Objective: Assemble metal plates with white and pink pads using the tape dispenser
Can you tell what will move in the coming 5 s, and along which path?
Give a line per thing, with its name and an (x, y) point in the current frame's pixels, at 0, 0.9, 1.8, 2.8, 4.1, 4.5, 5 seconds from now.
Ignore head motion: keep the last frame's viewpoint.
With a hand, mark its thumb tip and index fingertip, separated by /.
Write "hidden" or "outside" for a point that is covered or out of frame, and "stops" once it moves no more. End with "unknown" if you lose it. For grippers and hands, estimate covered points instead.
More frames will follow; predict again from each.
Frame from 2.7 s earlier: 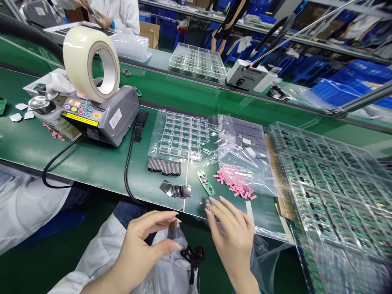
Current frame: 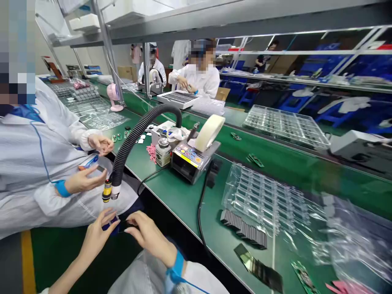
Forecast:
dark reflective plate: (116, 226) (109, 211) outside outside (232, 293) outside (230, 292)
clear plastic frame: (113, 225) (104, 224) outside outside outside outside (230, 293)
left hand: (118, 219)/(114, 209) (104, 219)/(108, 216) outside/(275, 280) outside/(260, 269) (227, 280)/(232, 277) stops
right hand: (126, 228)/(127, 223) (113, 204)/(108, 216) outside outside (264, 253)/(265, 237) (279, 256)/(278, 243) (244, 239)/(242, 213)

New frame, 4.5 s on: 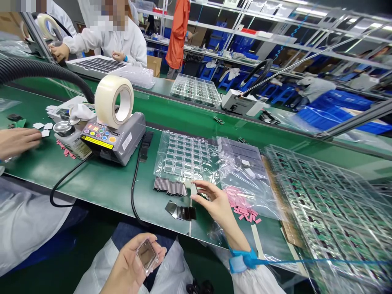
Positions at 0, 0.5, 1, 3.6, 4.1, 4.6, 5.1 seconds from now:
dark reflective plate: (146, 254) (142, 254) (122, 242) hidden hidden hidden outside
clear plastic frame: (148, 256) (142, 255) (122, 246) hidden hidden hidden outside
white pad: (194, 189) hidden hidden hidden hidden (123, 260) outside
left hand: (136, 248)/(153, 237) (132, 252)/(150, 237) (110, 245)/(134, 230) unknown
right hand: (189, 193)/(190, 182) (167, 193)/(164, 172) (155, 188)/(145, 171) unknown

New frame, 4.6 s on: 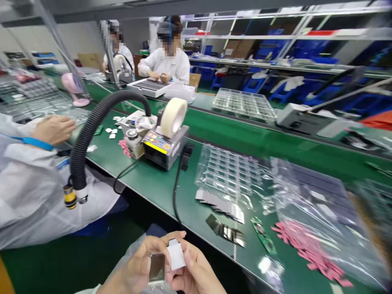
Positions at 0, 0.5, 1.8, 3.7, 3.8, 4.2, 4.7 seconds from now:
dark reflective plate: hidden (54, 244) (119, 225) (199, 267) (197, 267) (206, 265) (207, 280)
clear plastic frame: hidden (55, 246) (119, 228) hidden hidden (209, 270) (209, 285)
white pad: (176, 256) (83, 207) (150, 227) (211, 273) (209, 272) (204, 263) (202, 268)
right hand: (181, 244)/(167, 250) (89, 205)/(84, 208) (152, 229)/(144, 217) unknown

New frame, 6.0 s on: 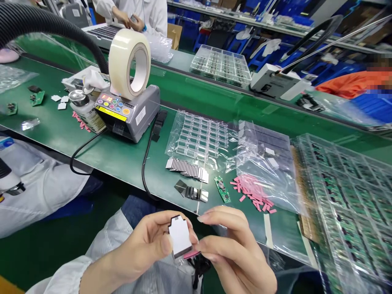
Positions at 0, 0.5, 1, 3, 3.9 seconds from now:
white pad: (179, 235) (178, 233) (176, 233) (167, 229) (89, 217)
pink pad strip: (191, 254) (183, 254) (179, 253) hidden hidden
left hand: (174, 239)/(193, 234) (174, 241)/(191, 228) (172, 241)/(190, 230) (160, 241)/(170, 219) (89, 229)/(101, 215)

